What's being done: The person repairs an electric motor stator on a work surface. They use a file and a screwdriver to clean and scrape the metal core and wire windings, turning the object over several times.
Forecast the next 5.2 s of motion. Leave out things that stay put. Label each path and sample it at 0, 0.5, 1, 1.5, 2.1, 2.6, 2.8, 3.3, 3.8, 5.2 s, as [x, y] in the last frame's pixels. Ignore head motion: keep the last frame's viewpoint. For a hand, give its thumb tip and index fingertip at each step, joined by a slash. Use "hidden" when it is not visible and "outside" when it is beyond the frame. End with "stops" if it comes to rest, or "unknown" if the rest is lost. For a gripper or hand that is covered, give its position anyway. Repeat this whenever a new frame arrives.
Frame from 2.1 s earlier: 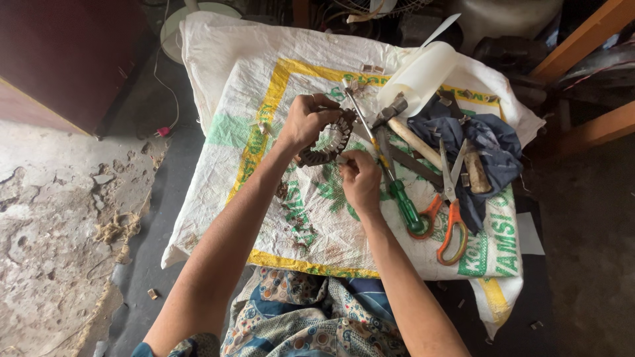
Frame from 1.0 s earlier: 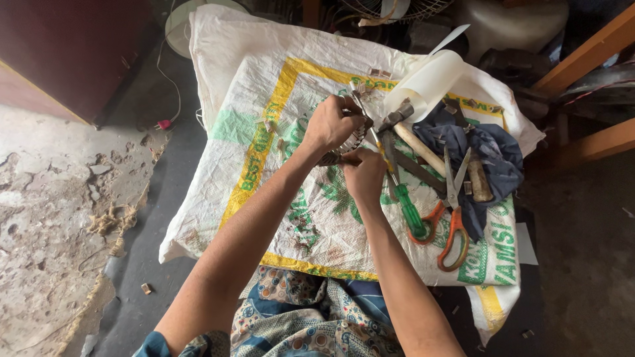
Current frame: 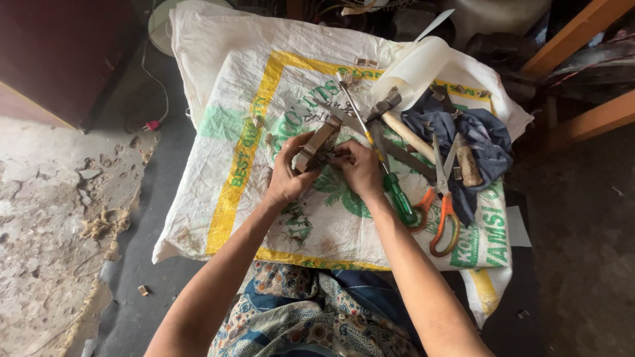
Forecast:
left hand: [317, 174]/[315, 131] [313, 175]/[312, 167] [313, 171]/[313, 167] [313, 174]/[313, 162] [315, 173]/[313, 157] [316, 173]/[312, 152] [316, 170]/[313, 157] [316, 168]/[311, 164] [316, 165]/[311, 167] [336, 147]/[328, 109]
right hand: [336, 157]/[335, 154] [338, 154]/[336, 159] [337, 156]/[336, 157] [333, 153]/[338, 152] [330, 155]/[335, 133] [332, 155]/[331, 142] [332, 153]/[332, 141] [327, 155]/[330, 144] [329, 152]/[330, 143] [387, 144]/[389, 138]

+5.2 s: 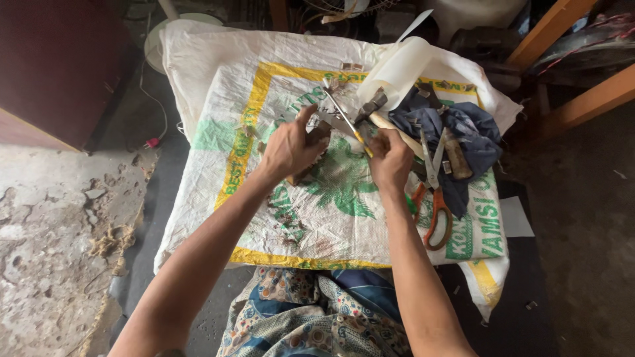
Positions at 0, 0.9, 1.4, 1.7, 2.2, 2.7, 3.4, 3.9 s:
ring-shaped metal motor stator: [310, 151] [321, 130] [325, 133] [321, 130] [313, 130] [308, 132] stops
green-handled screwdriver: [375, 159] [384, 122] [384, 128] stops
left hand: [321, 144]/[311, 106] [326, 122]/[300, 99] [329, 127]/[326, 117] [326, 123]/[315, 115] [317, 138]/[301, 114] [293, 138]/[270, 114] [326, 167]/[321, 151] [330, 153]/[330, 147]
right hand: [373, 138]/[375, 131] [383, 119]/[380, 110] [357, 144]/[357, 144] [352, 162]/[350, 149] [333, 167]/[343, 147] [345, 154]/[353, 143] [335, 158]/[348, 145] [345, 150]/[345, 144]

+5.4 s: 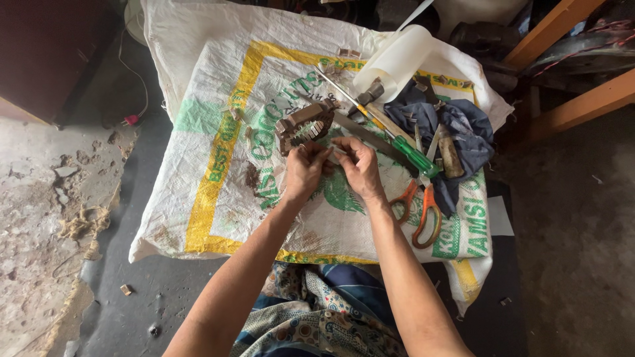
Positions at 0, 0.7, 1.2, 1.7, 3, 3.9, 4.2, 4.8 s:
small translucent insulation strip: [333, 150] [333, 151] [335, 149] [336, 155] [334, 160] [336, 160] stops
left hand: [329, 151]/[330, 152] [328, 153]/[332, 149] [326, 153]/[330, 148] [335, 156]/[336, 158] [332, 163]/[331, 162] [332, 162]/[332, 164] [332, 160]/[333, 160] [336, 168]/[334, 166]
right hand: [338, 154]/[334, 146] [337, 154]/[335, 147] [338, 154]/[336, 143] [338, 153]/[336, 152] [341, 157]/[337, 156] [336, 152]/[335, 154] [340, 161]/[337, 160] [344, 165]/[340, 164]

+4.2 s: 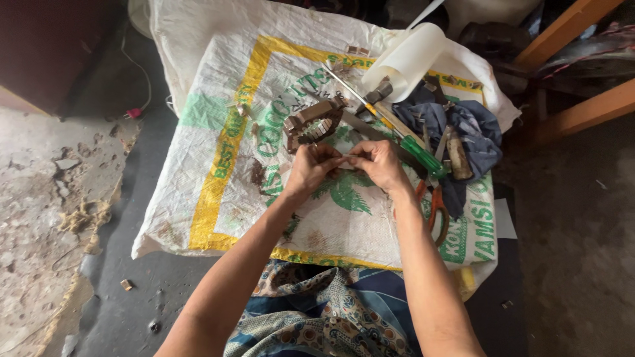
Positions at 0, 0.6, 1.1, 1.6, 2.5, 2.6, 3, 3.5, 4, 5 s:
left hand: [340, 158]/[341, 158] [344, 166]/[342, 164] [350, 168]/[339, 169] [350, 169]/[340, 169] [351, 166]/[347, 164] [351, 167]/[345, 167] [347, 162]/[342, 161] [341, 160]/[340, 156] [340, 158]/[337, 154] [345, 160]/[341, 158]
right hand: [348, 159]/[346, 157] [352, 163]/[348, 162] [351, 163]/[348, 162] [350, 165]/[349, 164] [352, 163]/[350, 161] [351, 163]/[350, 161] [353, 157]/[349, 159] [352, 154]/[350, 154] [346, 151]/[349, 153] [353, 147]/[357, 155]

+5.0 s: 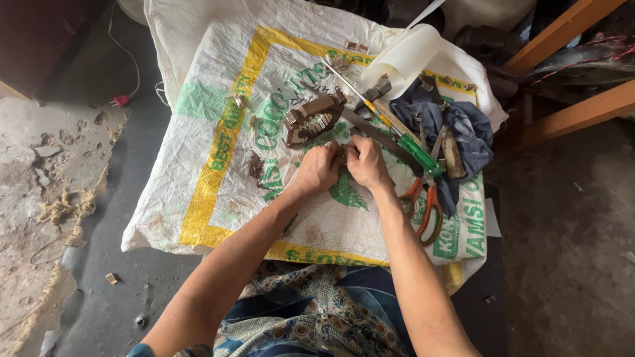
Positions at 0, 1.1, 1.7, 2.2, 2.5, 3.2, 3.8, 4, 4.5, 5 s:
flat steel ruler: hidden [381, 171] [379, 168] [368, 151] [370, 154] [385, 146] [386, 144] [384, 143] [373, 132] [366, 126]
left hand: [340, 158]/[336, 156] [340, 159]/[341, 159] [338, 160]/[337, 160] [334, 156]/[341, 155] [329, 169]/[339, 158] [330, 181]/[342, 164] [331, 185]/[343, 164] [335, 184]/[343, 164] [342, 187]/[340, 176] [340, 185]/[336, 180]
right hand: [348, 146]/[352, 153] [344, 148]/[348, 152] [350, 139]/[349, 151] [372, 163]/[385, 149] [372, 169]/[384, 166] [359, 157]/[364, 154] [358, 155]/[364, 152] [356, 156]/[364, 152] [347, 159]/[353, 148] [347, 153]/[353, 145]

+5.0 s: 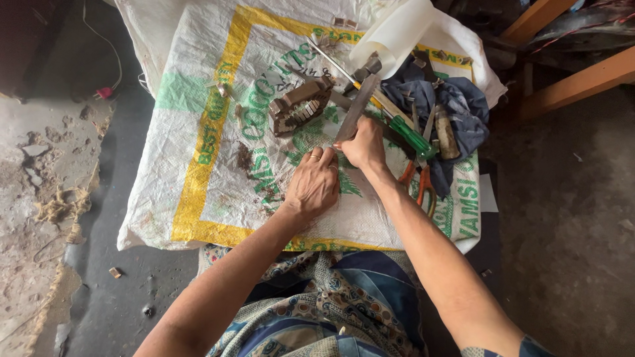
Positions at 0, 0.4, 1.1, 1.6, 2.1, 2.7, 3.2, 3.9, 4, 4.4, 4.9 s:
flat steel ruler: [358, 110] [358, 109] [386, 120] [363, 133] [353, 145] [361, 165] [360, 172] [361, 173] [366, 178] [373, 125] [367, 117]
left hand: [334, 174]/[329, 169] [334, 177]/[330, 166] [330, 154]/[334, 133] [332, 152]/[335, 140] [326, 158]/[327, 109] [314, 150]/[328, 121] [315, 150]/[326, 132] [321, 148]/[326, 137] [320, 150]/[329, 138] [309, 154]/[335, 124] [312, 158]/[311, 137]
right hand: [340, 140]/[346, 131] [341, 135]/[346, 130] [352, 140]/[354, 135] [346, 143]/[343, 140] [349, 144]/[344, 147] [342, 159]/[345, 152] [340, 167]/[350, 156] [342, 171]/[354, 161] [344, 173]/[355, 165] [362, 153]/[368, 142] [344, 151]/[333, 134]

